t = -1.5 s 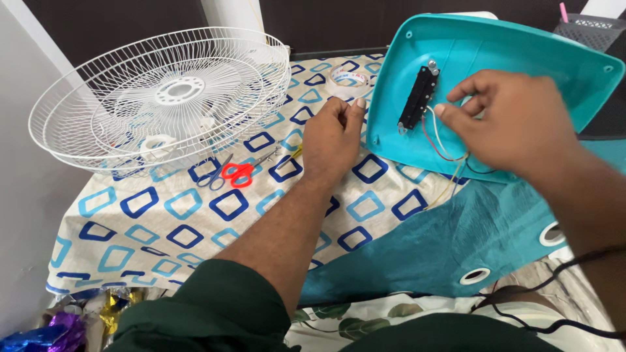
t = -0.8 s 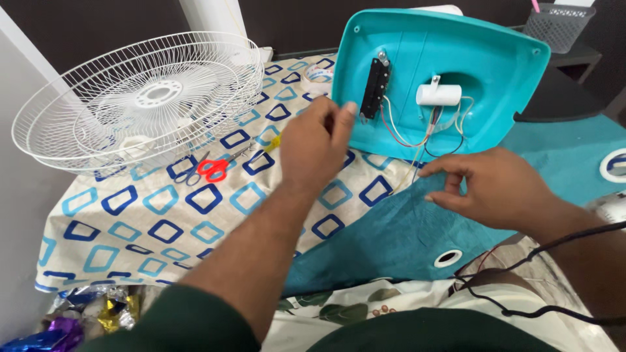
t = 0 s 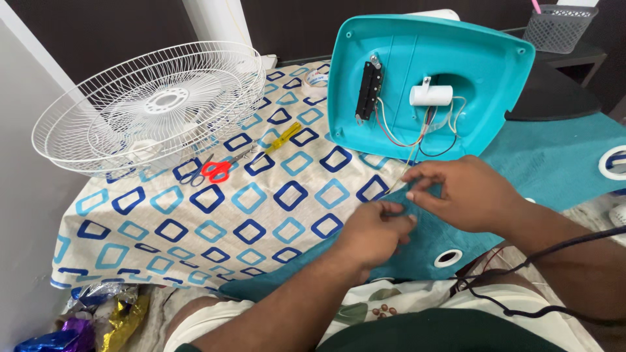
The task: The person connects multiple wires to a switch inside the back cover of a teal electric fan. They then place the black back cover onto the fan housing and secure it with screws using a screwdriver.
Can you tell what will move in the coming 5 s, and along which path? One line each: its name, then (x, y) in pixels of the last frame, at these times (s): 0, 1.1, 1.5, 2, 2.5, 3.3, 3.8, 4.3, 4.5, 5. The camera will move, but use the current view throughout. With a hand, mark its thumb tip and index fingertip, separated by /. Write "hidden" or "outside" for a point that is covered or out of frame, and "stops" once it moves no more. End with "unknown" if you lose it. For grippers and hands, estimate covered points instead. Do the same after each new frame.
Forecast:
thin dark blue wire: (413, 158) (408, 166) (408, 161) (408, 155) (406, 149) (405, 154) (403, 155) (412, 151) (413, 149) (403, 148)
left hand: (413, 221)/(404, 214) (400, 168)/(407, 172) (402, 163)/(406, 172) (400, 144)/(403, 156) (404, 140)/(399, 142) (397, 148)/(393, 143) (392, 139)/(394, 146) (403, 147)/(400, 141) (403, 136)/(399, 135) (406, 118)/(398, 120)
right hand: (408, 201)/(403, 180) (416, 173)/(415, 168) (415, 167)/(417, 165) (410, 144)/(406, 142) (410, 117)/(419, 146) (414, 133)/(420, 149) (409, 153)/(405, 125) (420, 125)/(433, 140) (437, 102)/(427, 139) (417, 106)/(402, 114)

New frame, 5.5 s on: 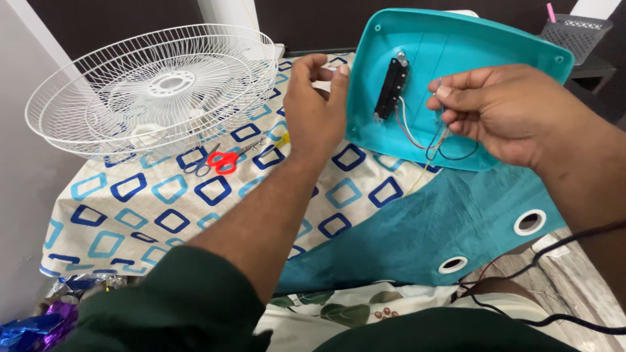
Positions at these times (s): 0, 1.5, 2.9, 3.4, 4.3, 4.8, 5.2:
thin dark blue wire: (432, 143) (409, 146) (413, 142) (418, 140) (424, 143) (422, 142) (435, 149)
left hand: (348, 70)/(330, 61) (344, 89)/(346, 107) stops
right hand: (445, 88)/(435, 94) (404, 96)/(426, 89) (398, 99)/(401, 102) (405, 99)/(413, 102) (410, 102)/(423, 96) (410, 94)/(417, 96) (435, 95)/(451, 87)

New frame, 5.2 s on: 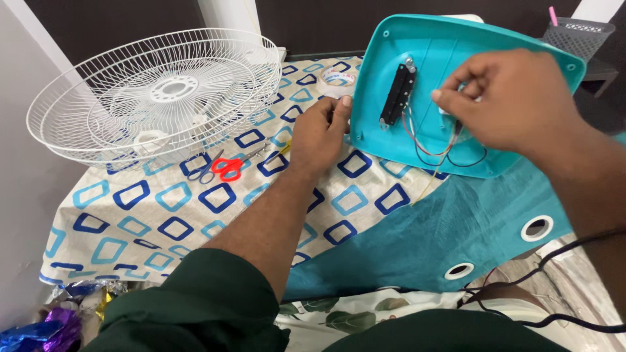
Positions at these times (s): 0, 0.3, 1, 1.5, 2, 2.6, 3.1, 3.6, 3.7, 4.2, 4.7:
thin yellow wire: (433, 176) (433, 176) (442, 170) (454, 142) (451, 142) (454, 138) (451, 147) (454, 118) (451, 121) (442, 119) (435, 124)
left hand: (347, 97)/(347, 114) (352, 101)/(340, 96) (441, 162)/(428, 127) (444, 146)/(435, 142) (435, 149)/(427, 143) (442, 147)/(423, 139) (435, 129)/(426, 131) (440, 90)/(432, 94) (448, 98)/(440, 100) (443, 98)/(438, 102) (434, 101)/(435, 108)
right hand: (438, 104)/(454, 95) (456, 179)/(467, 174) (437, 185)/(434, 192) (442, 162)/(431, 167) (451, 156)/(439, 158) (446, 154)/(441, 153) (431, 156)/(416, 158) (465, 153)/(458, 162) (466, 119)/(461, 104) (444, 116)/(438, 112) (441, 114)/(431, 112)

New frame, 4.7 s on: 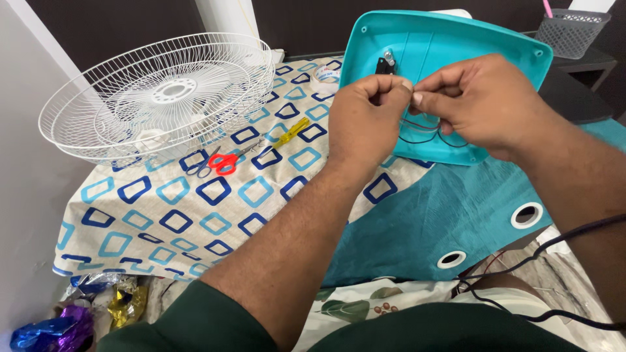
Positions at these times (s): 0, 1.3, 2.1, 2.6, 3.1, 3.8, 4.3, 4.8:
thin yellow wire: (411, 108) (403, 126) (403, 116) stops
left hand: (408, 85)/(410, 92) (330, 96)/(334, 113) stops
right hand: (416, 98)/(409, 97) (396, 99)/(406, 98) (395, 97)/(407, 101) (393, 92)/(406, 97) (394, 91)/(404, 84) (390, 93)/(402, 91) (392, 96)/(403, 87) (390, 99)/(407, 85)

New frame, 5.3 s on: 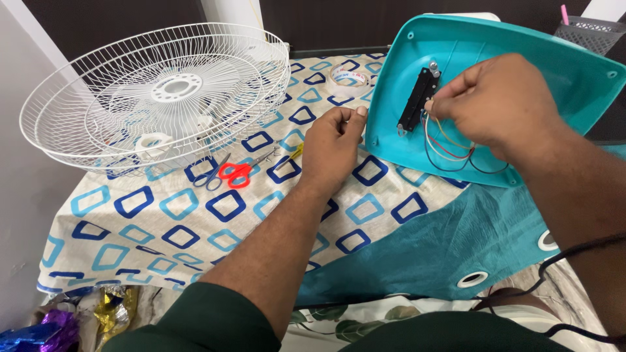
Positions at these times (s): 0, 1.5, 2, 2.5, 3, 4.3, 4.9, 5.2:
thin yellow wire: (445, 134) (445, 133) (444, 132) (449, 133) (457, 157) (453, 153) (452, 146) (440, 142)
left hand: (364, 108)/(364, 125) (363, 109)/(363, 125) (363, 109)/(363, 126) (356, 107)/(356, 115) (441, 130)/(436, 136) (440, 129)/(434, 131) (356, 89)/(352, 90) (347, 110)/(339, 108)
right hand: (431, 109)/(441, 109) (431, 106)/(443, 105) (428, 105)/(441, 100) (447, 114)/(464, 95) (442, 145)/(455, 110) (447, 140)/(443, 140) (442, 116)/(444, 125) (434, 116)/(440, 120)

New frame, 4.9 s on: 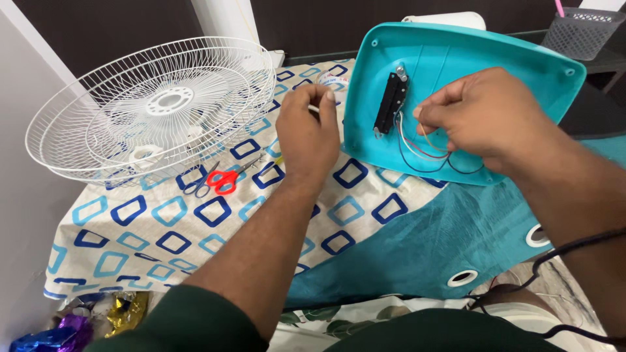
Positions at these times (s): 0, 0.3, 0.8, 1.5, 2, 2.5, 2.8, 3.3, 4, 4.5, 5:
thin yellow wire: (429, 142) (419, 139) (415, 133) (418, 125) (416, 121) (410, 118) (410, 118) (409, 121) stops
left hand: (334, 93)/(331, 94) (330, 113)/(323, 111) (338, 117)/(329, 115) stops
right hand: (417, 113)/(421, 123) (411, 114)/(418, 118) (414, 111)/(418, 120) (407, 103)/(413, 107) (403, 101)/(408, 97) (400, 100)/(403, 100) (400, 99)/(404, 104) (396, 106)/(404, 100) (400, 108)/(415, 95) (402, 107)/(411, 100) (399, 107)/(405, 106)

